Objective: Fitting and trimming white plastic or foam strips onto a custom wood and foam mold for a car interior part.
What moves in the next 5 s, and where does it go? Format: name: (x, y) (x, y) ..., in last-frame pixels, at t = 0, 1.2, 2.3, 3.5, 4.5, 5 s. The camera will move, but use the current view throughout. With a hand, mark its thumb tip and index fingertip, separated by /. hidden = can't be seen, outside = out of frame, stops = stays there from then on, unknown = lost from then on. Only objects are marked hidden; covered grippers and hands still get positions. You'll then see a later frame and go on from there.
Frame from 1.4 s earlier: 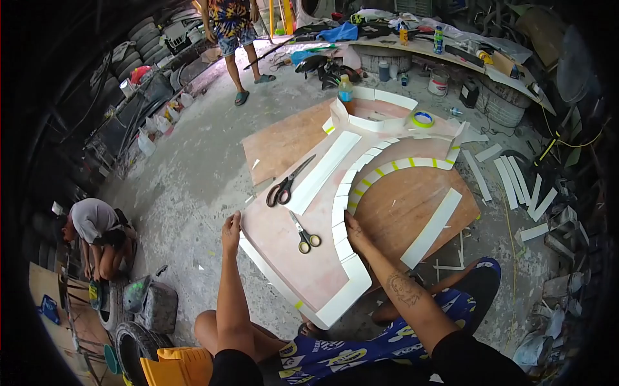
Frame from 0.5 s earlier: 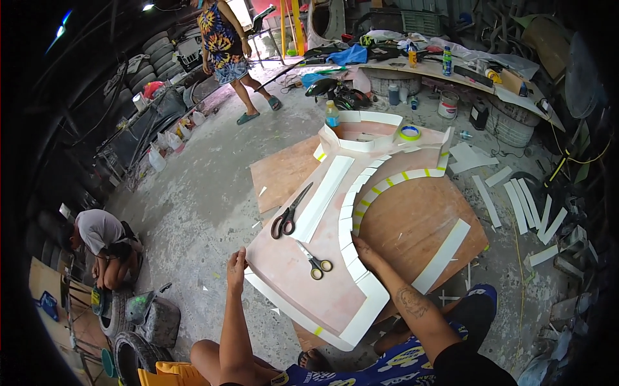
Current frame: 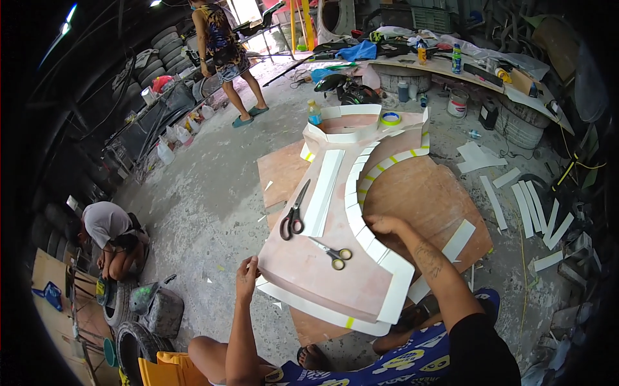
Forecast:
pink fender mold with white edging: (334, 212) (356, 210) (356, 220) stops
large black and red scissors: (295, 210) (295, 210) (295, 210) (315, 218) (289, 365) (283, 350)
white plastic strip: (447, 257) (447, 257) (429, 325) (403, 371) (388, 347) (394, 338)
left hand: (254, 257)/(257, 258) (320, 283)/(287, 261) (354, 332)/(352, 307) (320, 225)/(310, 219) (303, 367)/(286, 358) (318, 355)/(324, 349)
right hand: (368, 228)/(355, 220) (455, 259)/(454, 262) (426, 334)/(436, 316) outside (363, 336)/(365, 331) (399, 332)/(400, 326)

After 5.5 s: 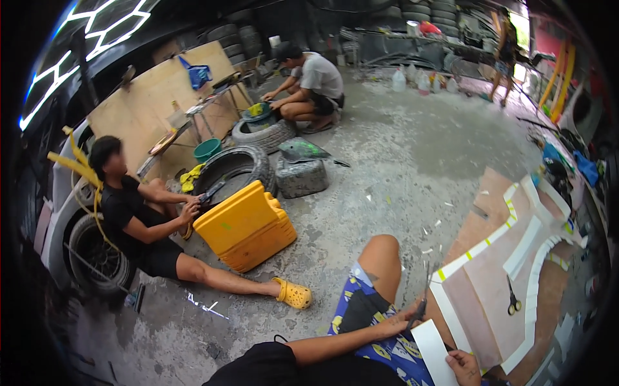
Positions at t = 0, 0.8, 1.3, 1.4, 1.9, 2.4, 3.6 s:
large black and red scissors: (423, 301) (436, 298) (447, 258) (450, 255) (452, 257) (463, 268) (467, 281)
white plastic strip: (437, 357) (460, 350) (465, 332) (464, 328) (466, 324) (471, 334) (473, 343)
left hand: (420, 323)/(427, 313) (435, 305)/(436, 300) (439, 279)/(435, 273) (441, 275)/(437, 272) (441, 269)/(436, 267) (444, 281)/(440, 276) (447, 294)/(441, 290)
right hand: (444, 362)/(444, 356) (462, 347)/(463, 348) (480, 374)/(480, 372) (481, 371)/(477, 368) (480, 370)/(479, 368) (485, 376)/(482, 376) (490, 382)/(486, 380)

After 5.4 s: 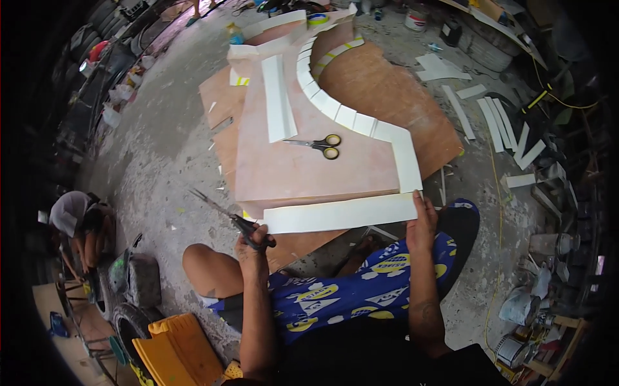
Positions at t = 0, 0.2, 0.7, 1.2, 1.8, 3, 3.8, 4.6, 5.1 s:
large black and red scissors: (237, 220) (232, 220) (218, 222) (186, 219) (194, 230) (300, 295) (296, 302) (242, 188) (258, 141)
white plastic strip: (340, 214) (337, 213) (334, 224) (315, 252) (323, 250) (308, 251) (299, 251) (333, 177) (366, 163)
left hand: (260, 229)/(256, 228) (259, 226)/(256, 227) (250, 230)/(246, 229) (216, 231)/(213, 225) (221, 242)/(218, 240) (309, 326)/(296, 318) (305, 326)/(299, 323) (256, 202)/(250, 217) (268, 157)/(255, 154)
right hand: (414, 193)/(413, 193) (414, 193)/(413, 194) (420, 208)/(419, 203) (373, 258)/(354, 239) (354, 255)/(337, 240) (340, 258)/(314, 241) (338, 263)/(311, 242) (373, 197)/(347, 165) (353, 152)/(326, 121)

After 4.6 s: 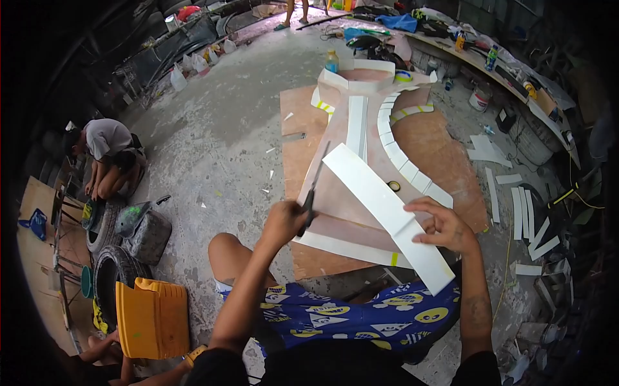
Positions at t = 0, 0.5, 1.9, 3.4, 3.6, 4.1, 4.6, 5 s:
large black and red scissors: (310, 196) (330, 164) (342, 152) stops
white plastic strip: (391, 214) (413, 214) (365, 260) (356, 286) (359, 285) (372, 278) (357, 281) (356, 277)
left hand: (313, 213)/(301, 223) (331, 180)/(321, 173) (322, 223)/(319, 212) (316, 272)/(314, 267) (319, 270)/(318, 263) (337, 262)/(337, 252) (315, 265)/(315, 256) (333, 275)/(334, 268)
right hand: (415, 240)/(405, 208) (406, 201)/(394, 168) (359, 252)/(354, 227) (364, 282)/(367, 277) (370, 281)/(370, 276) (386, 274)/(383, 270) (367, 275)/(368, 269) (363, 273)/(362, 269)

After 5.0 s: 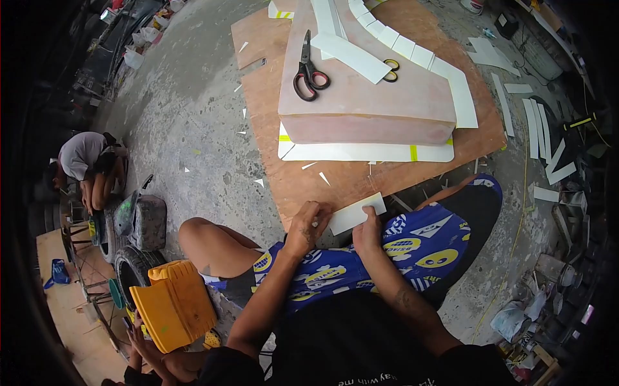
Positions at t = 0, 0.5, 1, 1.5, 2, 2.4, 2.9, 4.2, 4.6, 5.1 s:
white plastic strip: (356, 213) (360, 213) (358, 212) (350, 215) (355, 215) (356, 212) (429, 154) (439, 140) stops
left hand: (328, 217)/(327, 209) (342, 218)/(345, 211) (340, 215)/(342, 207) (341, 213)/(342, 205) (342, 214)/(342, 208) (338, 214)/(339, 207) (390, 146)/(387, 154) (406, 134)/(407, 139) stops
right hand: (364, 206)/(362, 200) (364, 207)/(362, 200) (349, 238)/(349, 230) (360, 212)/(355, 202) (361, 210)/(359, 200) (370, 205)/(378, 205) (455, 148)/(453, 151) (468, 133)/(460, 128) (473, 126)/(461, 124) (460, 125)/(456, 122)

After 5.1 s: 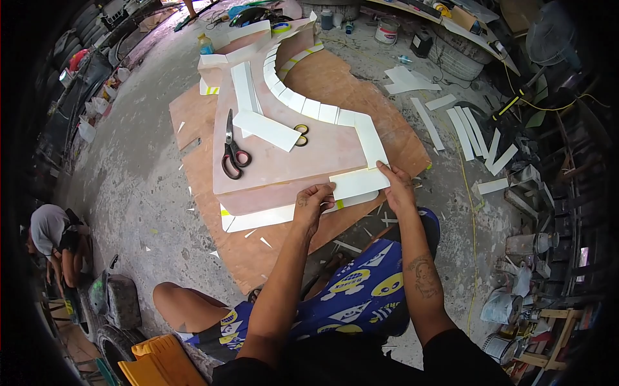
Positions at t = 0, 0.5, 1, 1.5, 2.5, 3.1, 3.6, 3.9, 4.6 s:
large black and red scissors: (231, 146) (231, 146) (231, 146) (231, 147) (271, 216) (268, 230) (258, 232) (263, 239) (266, 246)
white plastic strip: (360, 182) (360, 182) (357, 181) (358, 181) (359, 179) (361, 199) (323, 261) (315, 268) (309, 275)
left hand: (330, 186)/(333, 190) (333, 186)/(333, 190) (328, 188)/(333, 194) (237, 154)/(225, 160) (271, 241)/(271, 227) (253, 253)/(255, 239) (223, 230)/(241, 214) (227, 234)/(235, 226) (230, 234)/(232, 232)
right hand: (380, 162)/(376, 160) (376, 164)/(375, 161) (375, 166)/(374, 161) (373, 165)/(372, 160) (370, 171)/(372, 160) (368, 188)/(370, 176) (326, 247)/(323, 237) (317, 255)/(315, 246) (311, 261)/(310, 253)

